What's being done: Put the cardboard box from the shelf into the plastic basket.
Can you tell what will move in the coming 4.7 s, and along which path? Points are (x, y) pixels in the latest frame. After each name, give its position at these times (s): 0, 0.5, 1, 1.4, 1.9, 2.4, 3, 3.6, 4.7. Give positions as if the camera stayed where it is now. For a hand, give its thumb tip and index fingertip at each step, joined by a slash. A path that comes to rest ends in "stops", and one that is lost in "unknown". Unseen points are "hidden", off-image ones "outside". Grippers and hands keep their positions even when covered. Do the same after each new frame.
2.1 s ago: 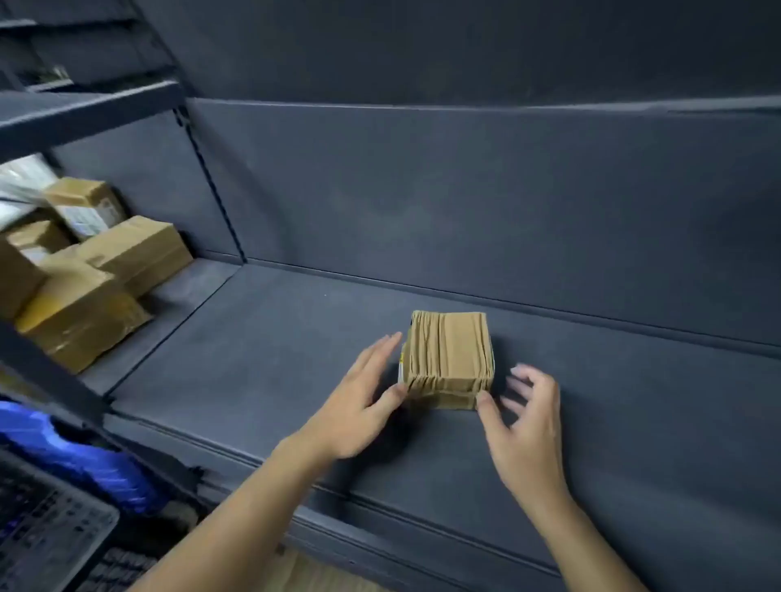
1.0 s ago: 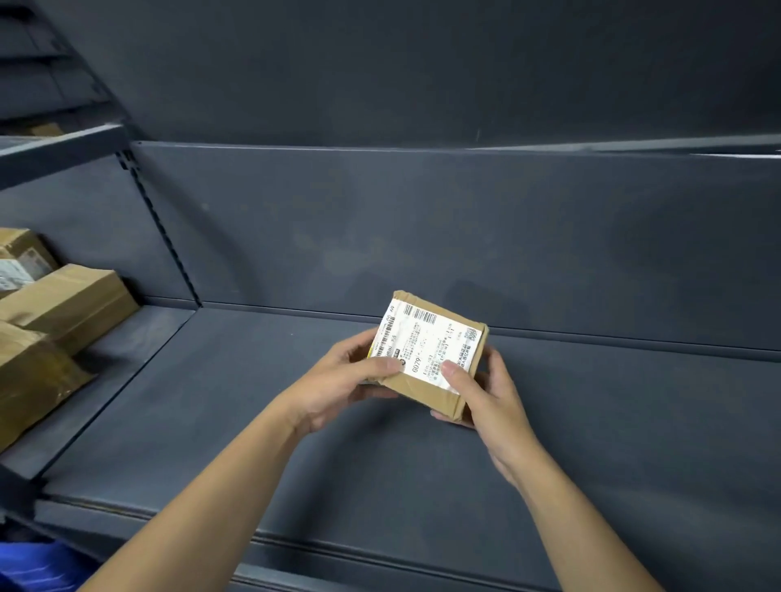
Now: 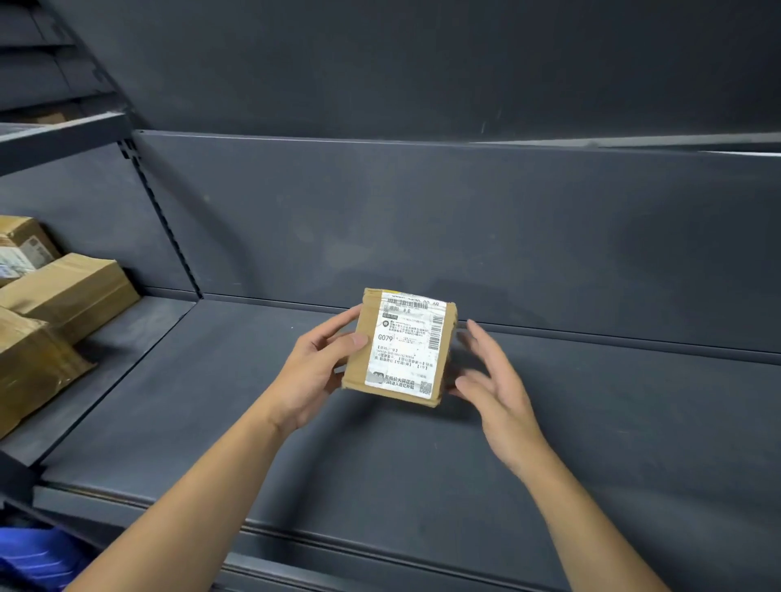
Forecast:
small cardboard box with white label: (402, 347) (416, 339) (423, 333) (423, 355) (407, 352) (420, 341) (428, 351) (406, 357) outside
left hand: (370, 337)/(373, 307) (342, 311)/(368, 309) (385, 326)/(381, 307) (389, 380)/(386, 305) (374, 353)/(374, 361) (383, 345)/(386, 321) (390, 391)/(391, 330) (369, 354)/(378, 347) outside
right hand: (451, 388)/(465, 320) (409, 390)/(449, 333) (421, 362)/(423, 367) (500, 335)/(449, 355) (446, 361)/(441, 371) (444, 372)/(440, 353) (454, 387)/(463, 342) (447, 362)/(443, 340) outside/(195, 552)

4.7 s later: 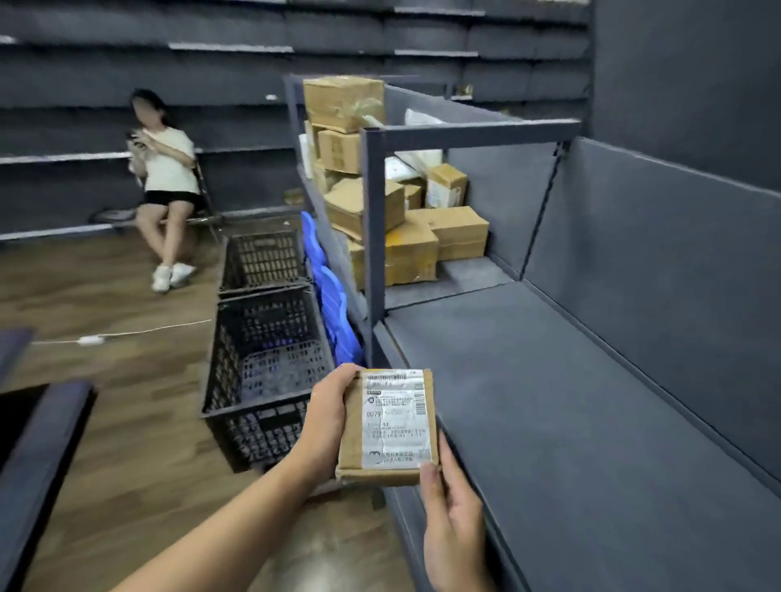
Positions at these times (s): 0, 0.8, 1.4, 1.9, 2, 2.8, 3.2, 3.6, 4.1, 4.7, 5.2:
small cardboard box with white label: (389, 425) (29, 379) (71, 310) (111, 270) (114, 265) (217, 265) (245, 279) (252, 314) (251, 349) (250, 352) (241, 332)
left hand: (360, 369)/(376, 387) outside/(22, 346) (30, 295)/(41, 294) (85, 263)/(92, 256) (95, 260)/(106, 254) (219, 268)/(232, 257) (241, 277)/(260, 274) (250, 314)/(273, 307) (243, 347)/(271, 346) (242, 352)/(272, 347) (255, 297)/(283, 308)
right hand: (420, 464)/(426, 424) (51, 399)/(99, 366) (85, 340)/(118, 305) (124, 299)/(149, 271) (123, 294)/(146, 268) (206, 285)/(243, 285) (240, 302)/(264, 306) (251, 328)/(275, 333) (240, 357)/(273, 355) (246, 367)/(266, 356) (259, 319)/(283, 326)

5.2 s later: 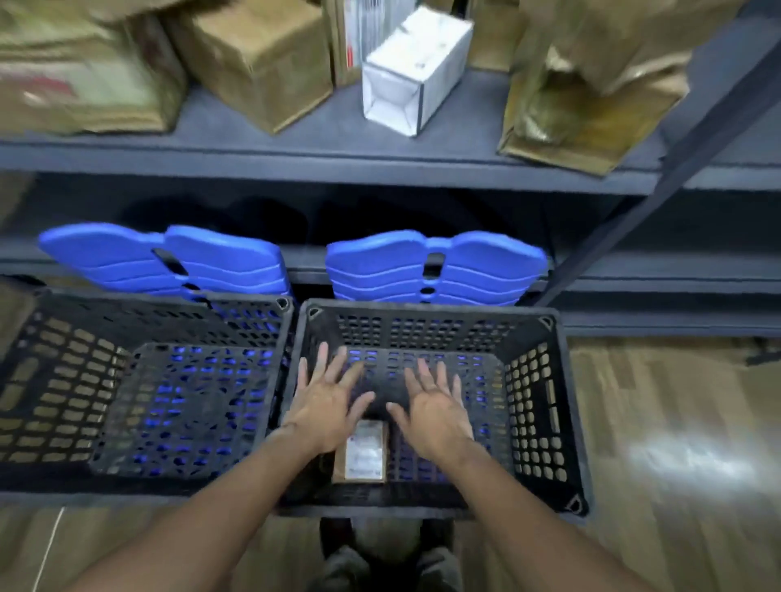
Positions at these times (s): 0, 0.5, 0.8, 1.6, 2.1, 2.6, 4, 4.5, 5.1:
cardboard box with yellow tape: (586, 120) (586, 120) (586, 120) (586, 120) (586, 120) (585, 49) (513, 98) (489, 158) (482, 172)
plain brown cardboard box: (635, 37) (635, 37) (635, 37) outside outside outside outside stops
left hand: (379, 391)/(361, 356) (368, 339)/(348, 284) (446, 177)/(431, 164) outside outside outside (466, 92)/(471, 108) (461, 73)/(460, 136) (393, 225)/outside
right hand: (391, 400)/(411, 363) (408, 326)/(439, 282) (534, 209)/(574, 187) outside outside (524, 96)/(546, 62) (601, 73)/(586, 84) (559, 171)/(530, 161) (675, 71)/(521, 110)

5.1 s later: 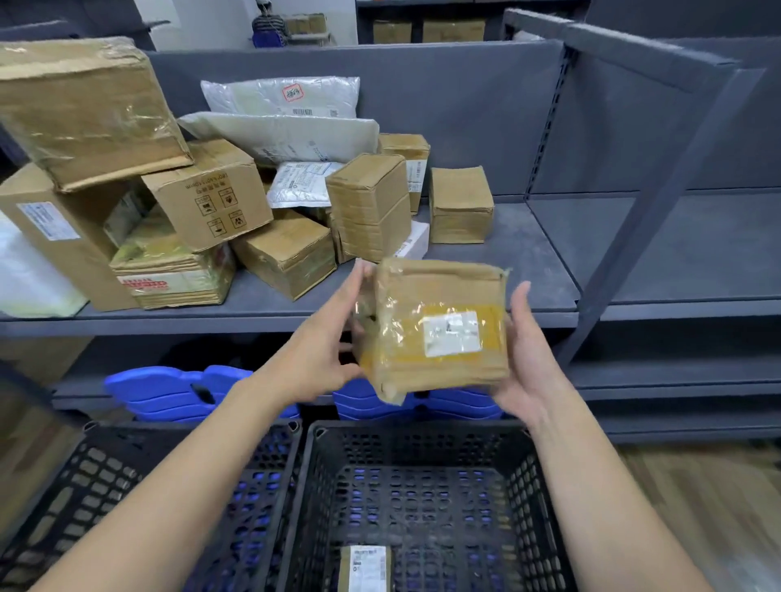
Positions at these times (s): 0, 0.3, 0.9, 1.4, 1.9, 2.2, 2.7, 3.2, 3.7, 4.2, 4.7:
cardboard box with yellow tape: (434, 330) (413, 354) (393, 338) (389, 390) (390, 356) (385, 298) (383, 313) (381, 332) (389, 352) (388, 348) (372, 341)
left hand: (373, 372)/(365, 258) (335, 368)/(353, 295) (363, 350)/(379, 340) (348, 385)/(365, 372) (309, 314)/(331, 318) (331, 308)/(318, 287) (340, 256)/(350, 270) (344, 331)/(361, 320) (350, 351)/(354, 335) (347, 353)/(353, 342) (359, 342)/(342, 328)
right hand: (524, 284)/(448, 298) (452, 318)/(422, 322) (417, 343)/(433, 303) (446, 301)/(425, 307) (414, 299)/(401, 308) (438, 293)/(420, 299) (416, 329)/(422, 304) (414, 352)/(411, 329) (418, 364)/(407, 358) (414, 360)/(411, 340) (407, 349)/(422, 309)

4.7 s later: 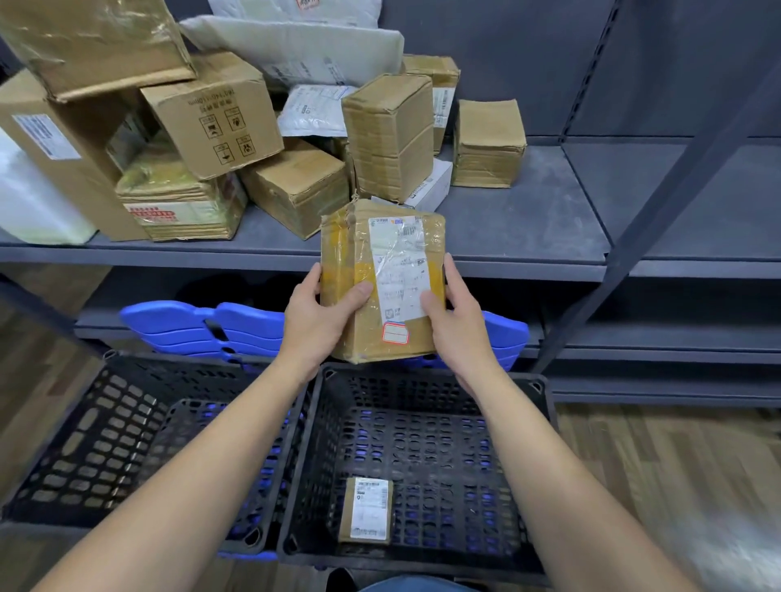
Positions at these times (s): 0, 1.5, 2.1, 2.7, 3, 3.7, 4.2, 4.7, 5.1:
cardboard box with yellow tape: (386, 282) hidden (397, 170) (433, 209) (444, 206) (388, 276) (398, 328) (408, 306) (413, 306)
left hand: (372, 280)/(354, 266) (305, 252)/(337, 263) (343, 289)/(368, 309) (343, 289)/(365, 306) (346, 296)/(367, 313) (339, 254)/(380, 329) (337, 266)/(385, 295) (362, 281)/(380, 296) (331, 270)/(400, 313)

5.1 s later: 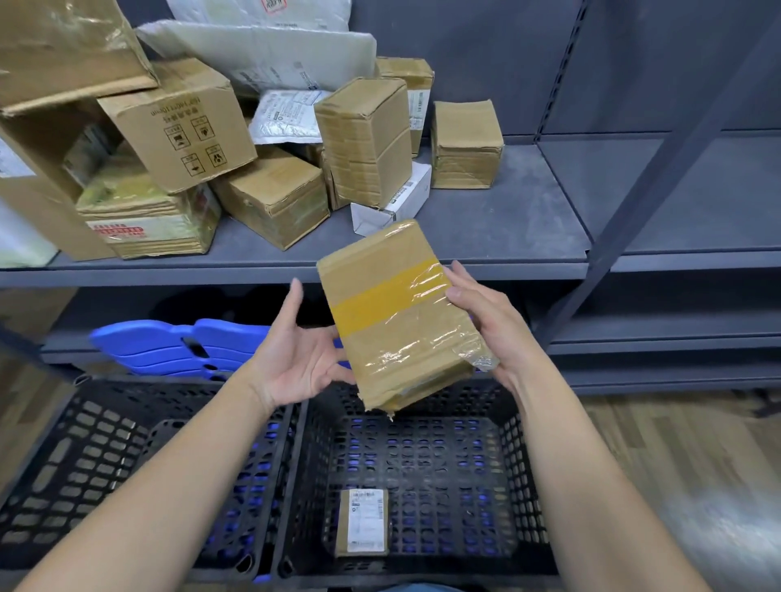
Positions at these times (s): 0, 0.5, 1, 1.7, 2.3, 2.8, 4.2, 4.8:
cardboard box with yellow tape: (400, 315) (403, 336) (402, 324) (407, 302) (377, 312) (373, 314) (397, 318) (400, 342)
left hand: (313, 282)/(387, 323) (350, 323)/(349, 312) (354, 332)/(359, 295) (347, 289)/(381, 307) (318, 284)/(358, 294) (329, 289)/(362, 292) (380, 363)/(331, 270) (344, 308)/(375, 326)
right hand: (440, 295)/(430, 266) (433, 268)/(433, 318) (423, 292)/(435, 288) (423, 318)/(383, 327) (391, 291)/(406, 268) (388, 290)/(410, 268) (465, 282)/(412, 301) (456, 294)/(409, 318)

